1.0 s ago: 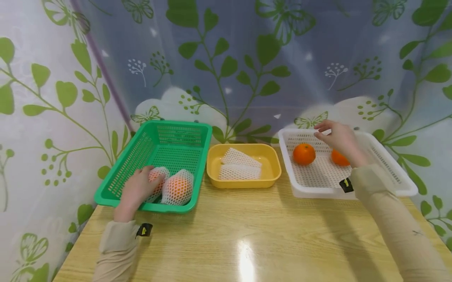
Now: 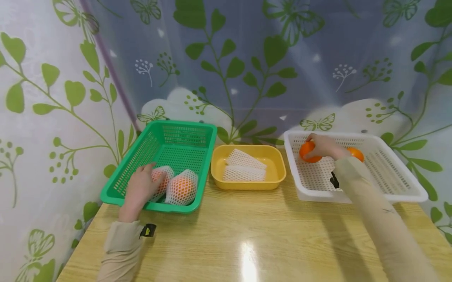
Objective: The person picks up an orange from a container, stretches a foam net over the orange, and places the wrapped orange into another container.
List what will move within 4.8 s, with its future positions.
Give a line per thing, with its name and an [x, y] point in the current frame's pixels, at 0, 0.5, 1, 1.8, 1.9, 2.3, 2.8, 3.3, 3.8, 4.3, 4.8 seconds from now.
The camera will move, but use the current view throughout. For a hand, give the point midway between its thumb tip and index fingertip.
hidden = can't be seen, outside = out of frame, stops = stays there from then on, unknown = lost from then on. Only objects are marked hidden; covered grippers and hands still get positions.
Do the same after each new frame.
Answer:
orange: [310, 152] [317, 146] [312, 152] [273, 166] [270, 168] [263, 167] [257, 193] [251, 205] [251, 209] [250, 213] [251, 213]
left hand: [164, 167] [178, 150] [219, 147] [266, 161] [265, 161] [261, 162] [258, 189] [251, 202] [250, 205] stops
right hand: [302, 149] [307, 143] [304, 148] [274, 164] [272, 167] [269, 165] [257, 187] [251, 200] [250, 204] [252, 197] [251, 167]

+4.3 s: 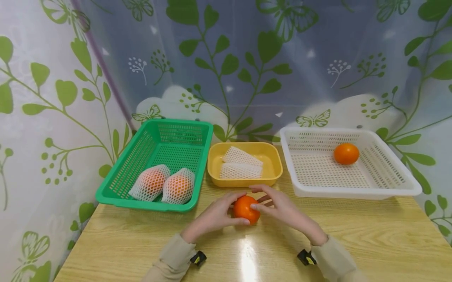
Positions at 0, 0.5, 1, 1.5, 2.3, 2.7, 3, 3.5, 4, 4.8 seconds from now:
white foam net: [241, 171] [241, 171] [239, 170] [244, 153] [258, 153] [256, 159] [255, 166] [259, 187] [259, 186] [247, 203]
left hand: [247, 203] [247, 204] [247, 202] [246, 199] [243, 171] [239, 168] [238, 166] [248, 173] [248, 178] [239, 187]
right hand: [249, 194] [248, 165] [246, 166] [256, 153] [263, 161] [259, 169] [257, 171] [257, 177] [258, 178] [257, 189]

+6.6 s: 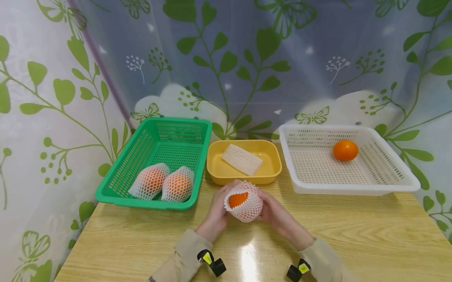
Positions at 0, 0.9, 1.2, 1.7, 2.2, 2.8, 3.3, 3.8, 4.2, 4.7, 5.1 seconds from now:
orange: [244, 202] [246, 198] [245, 193] [255, 186] [252, 191] [253, 186] [247, 186] [200, 153] [184, 136] [184, 148] [186, 157]
white foam net: [244, 202] [246, 199] [245, 195] [255, 189] [252, 193] [253, 189] [247, 189] [201, 155] [185, 138] [184, 148] [186, 157]
left hand: [238, 180] [243, 181] [241, 178] [240, 174] [247, 174] [250, 175] [248, 177] [206, 146] [189, 132] [190, 144] [194, 151]
right hand: [250, 187] [258, 184] [260, 176] [256, 180] [250, 184] [256, 179] [259, 176] [269, 175] [277, 170] [288, 164] [293, 161]

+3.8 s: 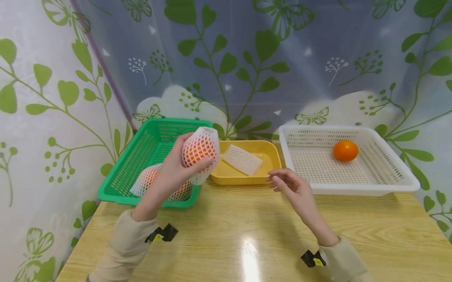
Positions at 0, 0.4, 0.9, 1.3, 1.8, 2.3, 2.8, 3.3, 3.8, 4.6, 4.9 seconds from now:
orange: [199, 152] [184, 136] [185, 148] [187, 157] stops
orange: [345, 150] [345, 150] [345, 150] [345, 150] [345, 150] [345, 150] [345, 150] [344, 150] [335, 146] [316, 136] [298, 144]
white foam net: [201, 154] [185, 138] [185, 148] [187, 157] stops
left hand: [206, 146] [189, 133] [191, 145] [195, 151] [194, 144] [201, 142] [209, 149] [220, 168] [233, 180] [259, 176] [265, 170]
right hand: [269, 175] [276, 170] [287, 164] [292, 161] [314, 145] [344, 115] [348, 110] [336, 142] unknown

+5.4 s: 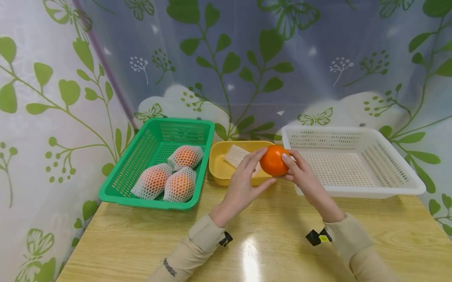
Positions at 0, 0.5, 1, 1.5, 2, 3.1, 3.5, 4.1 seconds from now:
orange: [275, 161] [261, 169] [256, 182] [252, 198] [250, 204] [249, 208] stops
left hand: [269, 164] [262, 167] [256, 180] [252, 195] [250, 201] stops
right hand: [278, 153] [266, 163] [259, 178] [253, 194] [250, 200] [254, 162] [255, 158] [254, 156]

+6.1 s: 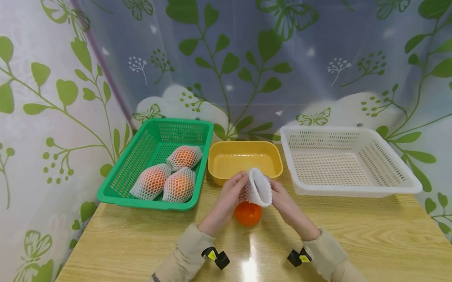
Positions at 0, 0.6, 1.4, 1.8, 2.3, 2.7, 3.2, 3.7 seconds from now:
orange: [248, 212] [248, 212] [248, 212] [248, 212] [247, 211] [245, 208] [250, 200] [249, 203]
white foam net: [256, 187] [252, 187] [248, 200] [246, 206] [247, 208] [245, 206] [250, 200] [248, 203]
left hand: [250, 176] [250, 179] [239, 187] [237, 191] [237, 194] [236, 191] [241, 182] [243, 184]

